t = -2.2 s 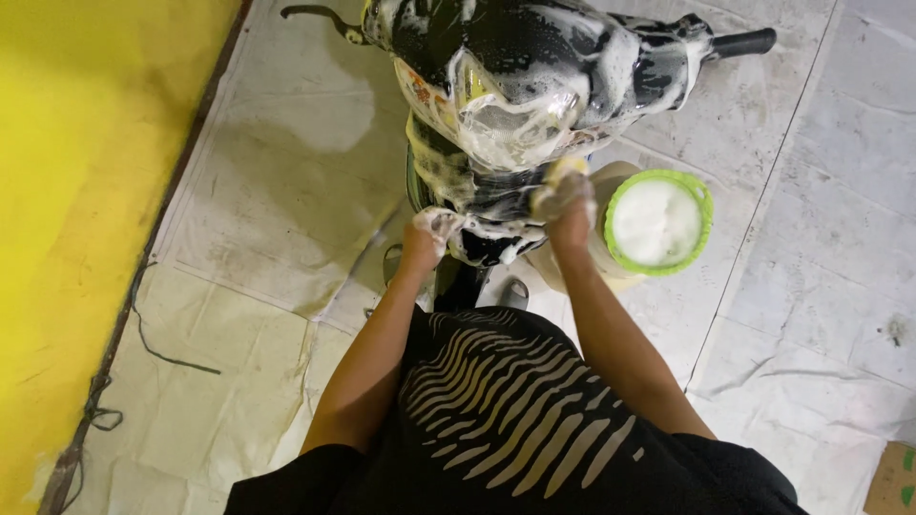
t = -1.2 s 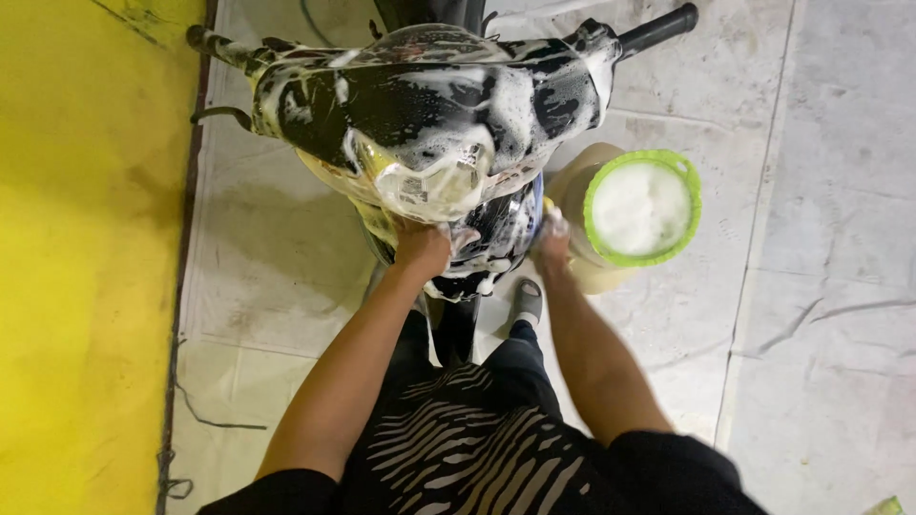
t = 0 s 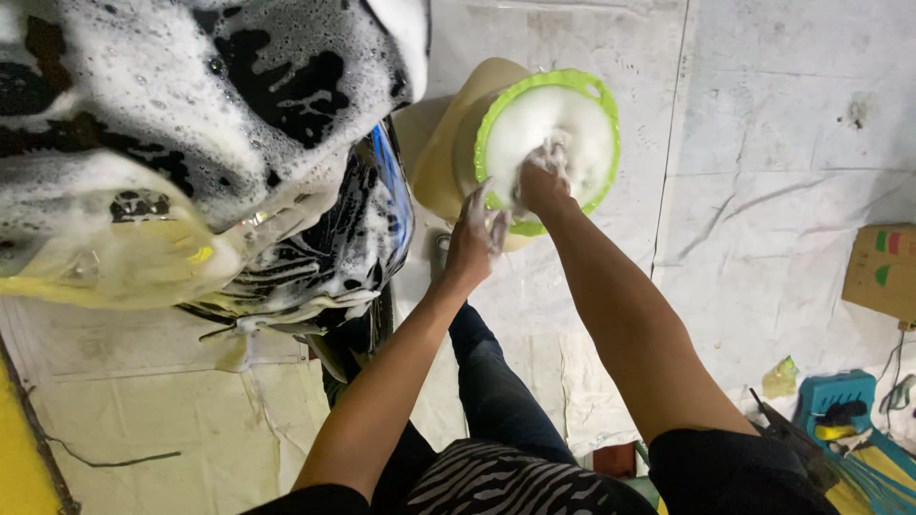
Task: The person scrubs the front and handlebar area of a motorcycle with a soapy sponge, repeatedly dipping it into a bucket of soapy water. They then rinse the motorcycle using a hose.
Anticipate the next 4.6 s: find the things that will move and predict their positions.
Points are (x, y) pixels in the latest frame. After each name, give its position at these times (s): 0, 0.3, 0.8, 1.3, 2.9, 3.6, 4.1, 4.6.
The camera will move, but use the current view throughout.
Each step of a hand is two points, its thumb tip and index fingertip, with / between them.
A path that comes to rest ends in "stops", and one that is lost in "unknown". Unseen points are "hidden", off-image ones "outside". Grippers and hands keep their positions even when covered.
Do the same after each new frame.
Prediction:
yellow sponge: (548, 157) (555, 147) (629, 159) (584, 203) (212, 221) (246, 274) (124, 291) (324, 219)
left hand: (509, 213)/(495, 179) (501, 224)/(489, 190) (495, 261)/(489, 217) (183, 389)/(171, 373) (239, 279)/(271, 260) (223, 309)/(253, 279) (164, 293)/(165, 271) (255, 325)/(237, 292)
right hand: (515, 192)/(528, 170) (529, 173)/(542, 153) (611, 158)/(626, 140) (601, 199)/(651, 177) (211, 240)/(218, 237) (289, 290)/(275, 278) (227, 245)/(220, 234) (348, 237)/(353, 227)

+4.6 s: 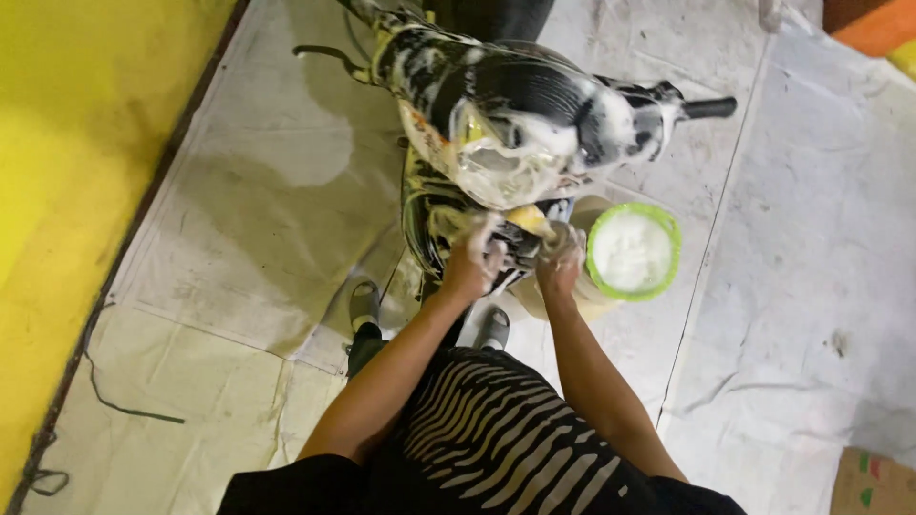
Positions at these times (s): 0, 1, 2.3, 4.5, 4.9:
yellow sponge: (530, 220) (551, 212) (530, 236) (469, 294) (505, 313)
left hand: (504, 241)/(505, 219) (493, 227)/(489, 198) (469, 222)/(472, 230) (449, 286)/(449, 271) (471, 284)/(476, 270)
right hand: (537, 237)/(545, 231) (536, 200)/(559, 196) (519, 243)/(522, 239) (458, 289)/(458, 301) (500, 315)/(499, 314)

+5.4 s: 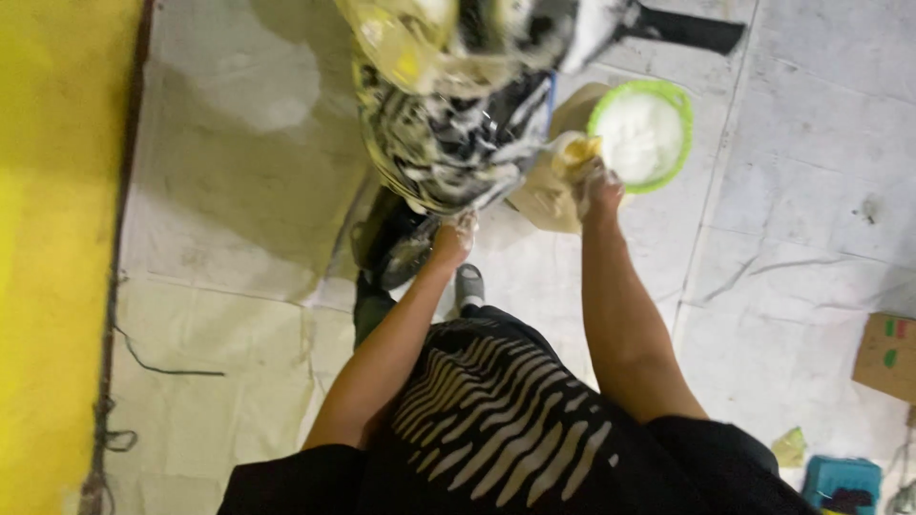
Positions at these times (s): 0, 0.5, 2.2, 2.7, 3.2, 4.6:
yellow sponge: (578, 153) (639, 154) hidden hidden hidden hidden
green water hose: hidden hidden (304, 62) (304, 62) (304, 62) (253, 43)
left hand: (476, 222)/(478, 220) (489, 213)/(487, 208) outside outside outside outside
right hand: (602, 161)/(597, 160) (564, 201)/(546, 206) (333, 196)/(332, 187) (303, 122)/(297, 117) (290, 76)/(293, 68) outside

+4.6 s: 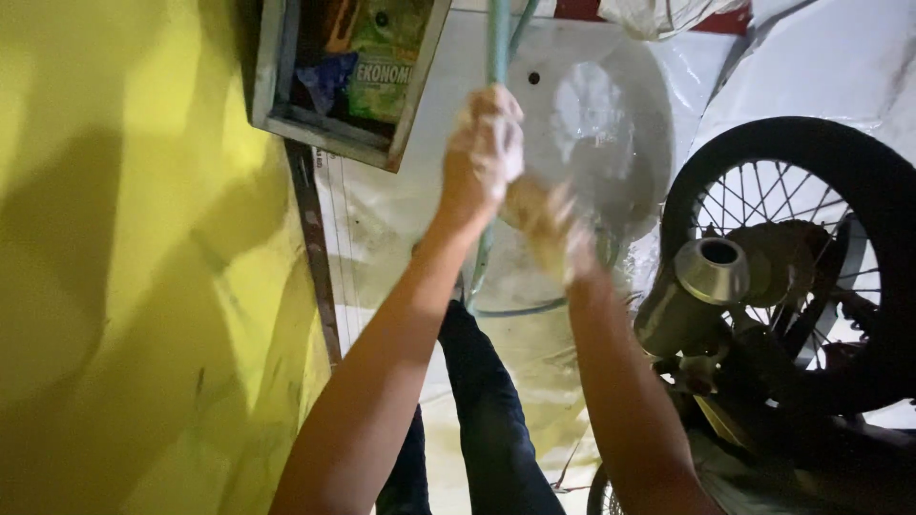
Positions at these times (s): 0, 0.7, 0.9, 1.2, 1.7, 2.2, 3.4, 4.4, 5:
green water hose: (484, 257) (564, 331) (552, 371) (529, 413) outside outside outside outside outside
left hand: (503, 112)/(518, 111) outside (570, 11)/(561, 3) outside outside outside outside outside outside
right hand: (530, 183)/(549, 181) (781, 271)/(754, 234) (732, 368)/(751, 351) outside/(669, 489) outside outside outside outside outside

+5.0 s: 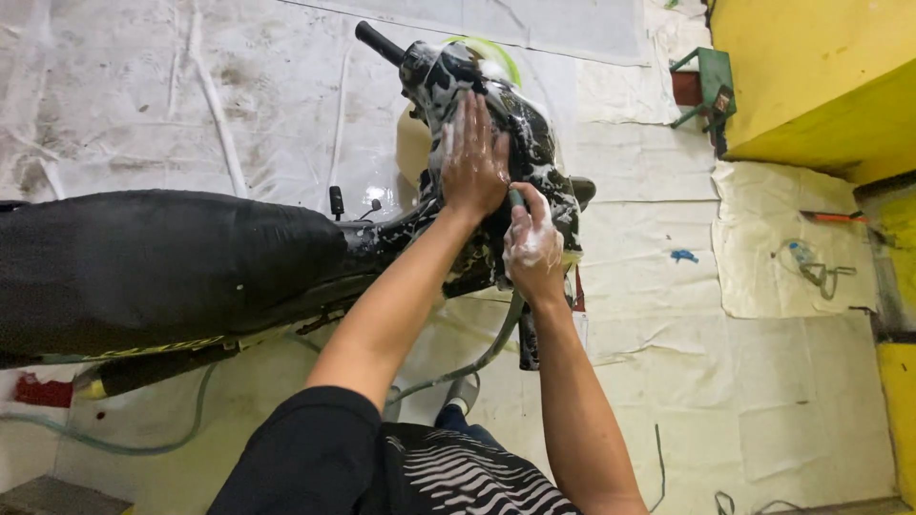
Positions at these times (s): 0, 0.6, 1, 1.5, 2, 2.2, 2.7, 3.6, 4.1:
green water hose: (475, 366) (488, 365) (490, 368) (489, 366) (481, 363) (484, 356) (508, 378) (532, 380) (494, 354)
left hand: (504, 134)/(483, 96) (480, 102)/(453, 67) (485, 151)/(473, 109) (478, 155)/(462, 120) (470, 60)/(462, 43) (438, 46)/(411, 21) (459, 129)/(437, 129) (501, 71)/(502, 77) (494, 101)/(501, 90)
right hand: (517, 212)/(509, 186) (517, 209)/(507, 190) (521, 207)/(510, 187) (526, 214)/(523, 188) (517, 211)/(513, 191) (515, 209)/(508, 191) (545, 225)/(535, 201) (573, 235)/(558, 214) (543, 189)/(534, 171)

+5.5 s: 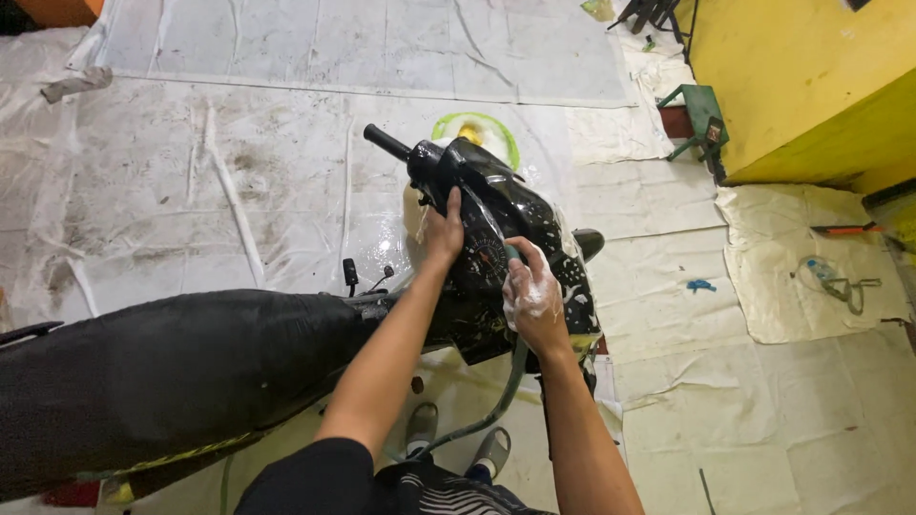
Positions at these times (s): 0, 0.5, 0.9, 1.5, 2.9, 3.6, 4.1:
green water hose: (494, 415) (499, 418) (490, 410) (488, 401) (488, 384) (464, 406) (486, 459)
left hand: (455, 183)/(428, 205) (459, 171)/(438, 190) (459, 153)/(421, 157) (464, 140)/(455, 146) (449, 138)/(448, 152) (461, 214)/(438, 204) (514, 233)/(476, 203)
right hand: (515, 263)/(503, 248) (512, 265)/(502, 248) (517, 263)/(510, 244) (516, 250)/(508, 235) (511, 250)/(505, 231) (506, 255)/(500, 240) (543, 294)/(534, 274)

